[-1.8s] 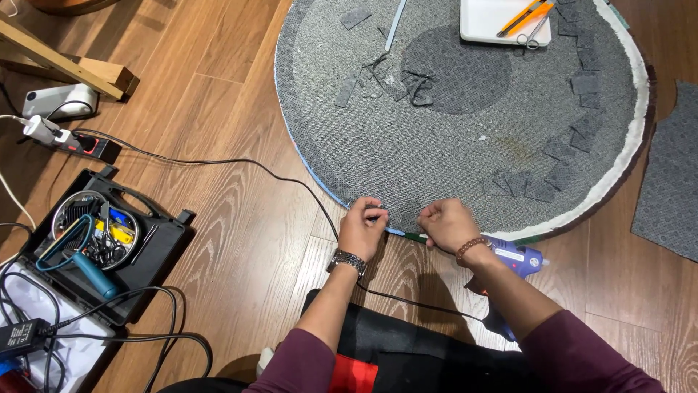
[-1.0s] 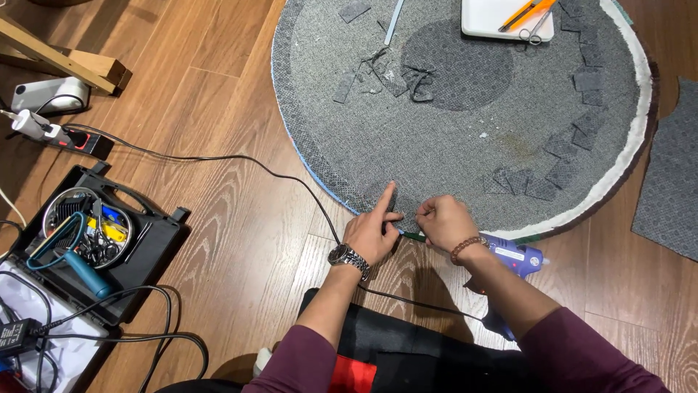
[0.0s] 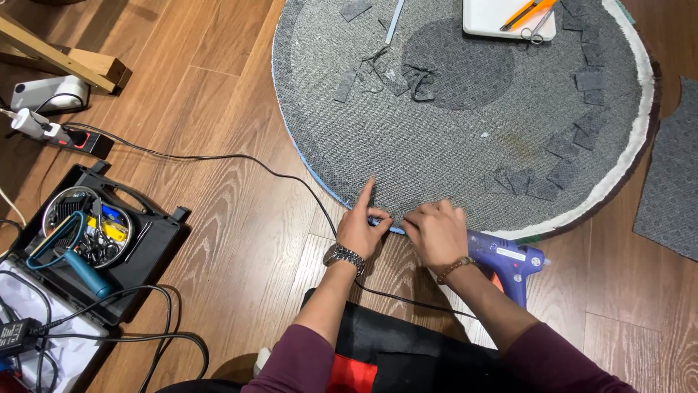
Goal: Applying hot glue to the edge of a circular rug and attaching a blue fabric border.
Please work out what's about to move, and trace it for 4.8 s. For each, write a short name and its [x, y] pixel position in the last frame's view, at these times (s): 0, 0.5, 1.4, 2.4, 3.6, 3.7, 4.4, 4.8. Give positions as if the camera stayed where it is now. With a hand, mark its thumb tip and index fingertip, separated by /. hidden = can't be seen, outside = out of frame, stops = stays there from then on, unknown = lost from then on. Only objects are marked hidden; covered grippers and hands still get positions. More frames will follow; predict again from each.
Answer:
right hand: [405, 225]/[405, 222] [404, 228]/[405, 223] [405, 226]/[406, 221] [413, 235]/[407, 224] [419, 247]/[407, 228] stops

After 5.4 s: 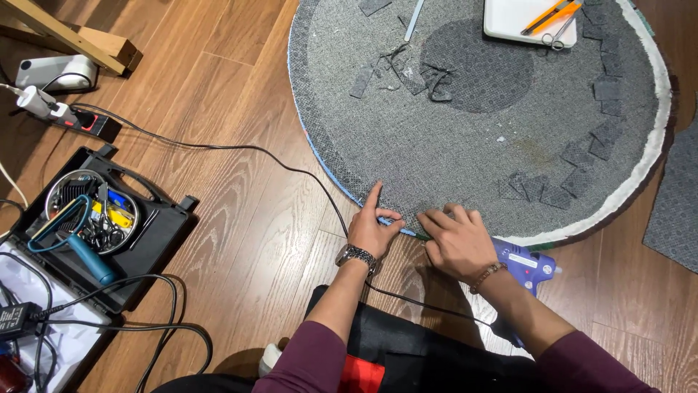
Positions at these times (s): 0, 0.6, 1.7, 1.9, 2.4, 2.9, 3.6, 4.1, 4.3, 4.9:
right hand: [435, 238]/[422, 218] [434, 240]/[421, 219] [430, 244]/[416, 226] [431, 244]/[417, 227] [430, 243]/[416, 228] [428, 250]/[414, 233] [433, 248]/[418, 220] [429, 248]/[420, 218] [419, 248]/[420, 211] [406, 244]/[421, 206]

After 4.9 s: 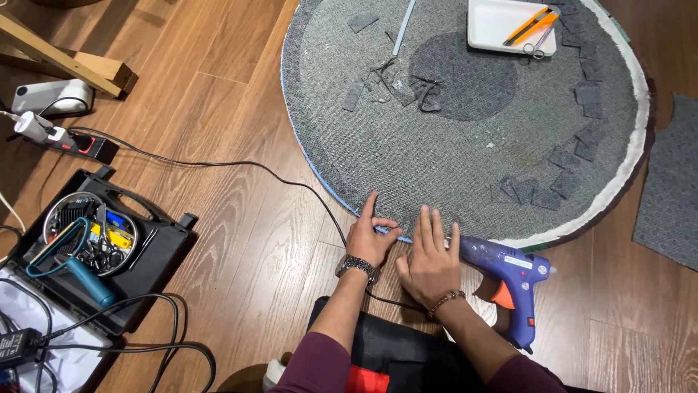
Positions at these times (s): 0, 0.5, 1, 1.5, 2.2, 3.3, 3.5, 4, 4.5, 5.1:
purple hot glue gun: [516, 272] [516, 272] [516, 272] [516, 272] [516, 277] [541, 272] [538, 264] [523, 246] [527, 250] [527, 253]
small gray fabric patch: hidden hidden hidden hidden hidden hidden hidden [417, 226] [411, 225] [404, 223]
left hand: [399, 234]/[373, 192] [400, 235]/[374, 193] [399, 235]/[373, 193] [399, 234]/[375, 192] [438, 247]/[425, 240] [438, 240]/[428, 219] [436, 242]/[426, 217] [420, 234]/[424, 232] [412, 230]/[418, 230] [408, 229]/[413, 225]
right hand: [404, 254]/[417, 216] [402, 255]/[414, 219] [401, 259]/[413, 226] [403, 265]/[418, 224] [499, 305]/[538, 307] [529, 305]/[533, 291] [533, 282]/[530, 278] [522, 253]/[514, 264] [525, 255]/[515, 263] [515, 259]/[513, 271]

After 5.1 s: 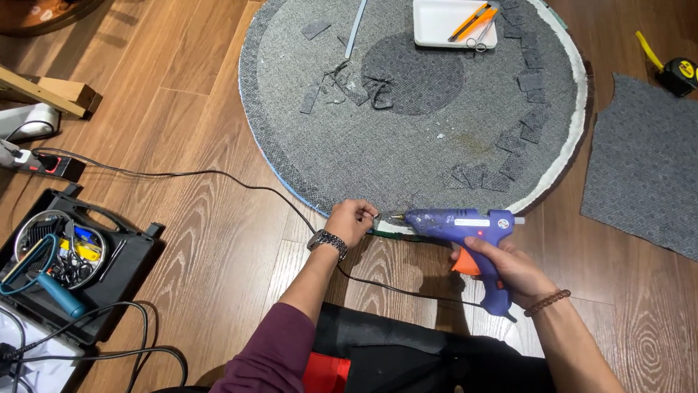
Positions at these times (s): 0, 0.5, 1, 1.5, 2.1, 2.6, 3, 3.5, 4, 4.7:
purple hot glue gun: [471, 231] [453, 226] [445, 227] [444, 228] [445, 225] [445, 219] [440, 217] [438, 216] [439, 221] [437, 224]
small gray fabric patch: [365, 215] [363, 208] [361, 208] [361, 208] [361, 208] [361, 207] [358, 205] [356, 204] stops
left hand: [370, 221]/[375, 216] [365, 219]/[366, 208] [365, 217]/[363, 207] [364, 219]/[362, 207] [364, 219]/[362, 206] [365, 221]/[363, 206] [366, 220]/[363, 204] [365, 218]/[361, 204] [364, 217]/[358, 205] [363, 221]/[356, 206]
right hand: [457, 237]/[461, 250] [435, 232]/[442, 242] [436, 233]/[445, 243] [439, 233]/[445, 244] [442, 230]/[449, 241] [426, 225]/[438, 238] [423, 223]/[434, 237] [422, 223]/[429, 234] [427, 227]/[435, 238] [429, 234]/[433, 242]

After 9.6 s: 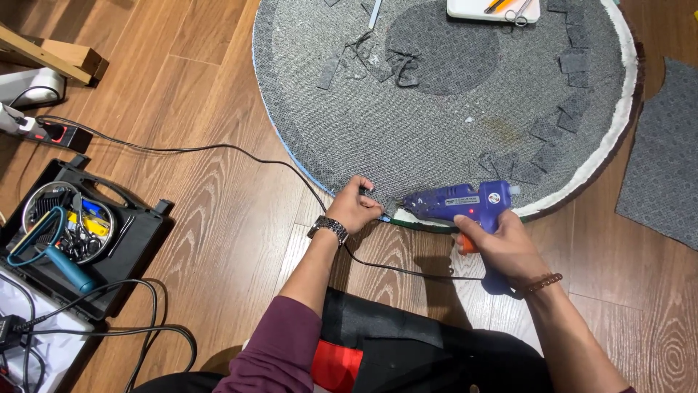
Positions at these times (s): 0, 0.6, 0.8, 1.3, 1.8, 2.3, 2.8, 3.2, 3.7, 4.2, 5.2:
purple hot glue gun: [466, 210] [483, 213] [499, 222] [504, 238] [498, 246] stops
small gray fabric patch: [366, 193] [368, 194] [375, 196] [377, 195] [381, 196] [382, 196] [385, 192] [385, 206] hidden hidden [381, 203]
left hand: [378, 213]/[370, 190] [379, 214]/[370, 191] [388, 217]/[376, 195] [395, 213]/[382, 195] [399, 214]/[384, 196] [401, 214]/[386, 195] [392, 194]/[393, 187] [383, 200]/[392, 202] [381, 237]/[398, 204] [383, 243]/[397, 200] [378, 219]/[382, 175]
right hand: [451, 218]/[456, 228] [460, 217]/[467, 226] [489, 228]/[493, 237] [504, 234]/[502, 263] [489, 241]/[495, 278] [450, 259]/[460, 267] [365, 265]/[387, 226] [369, 254]/[395, 219] [377, 255]/[401, 218] [387, 254]/[411, 217] [383, 246]/[399, 212]

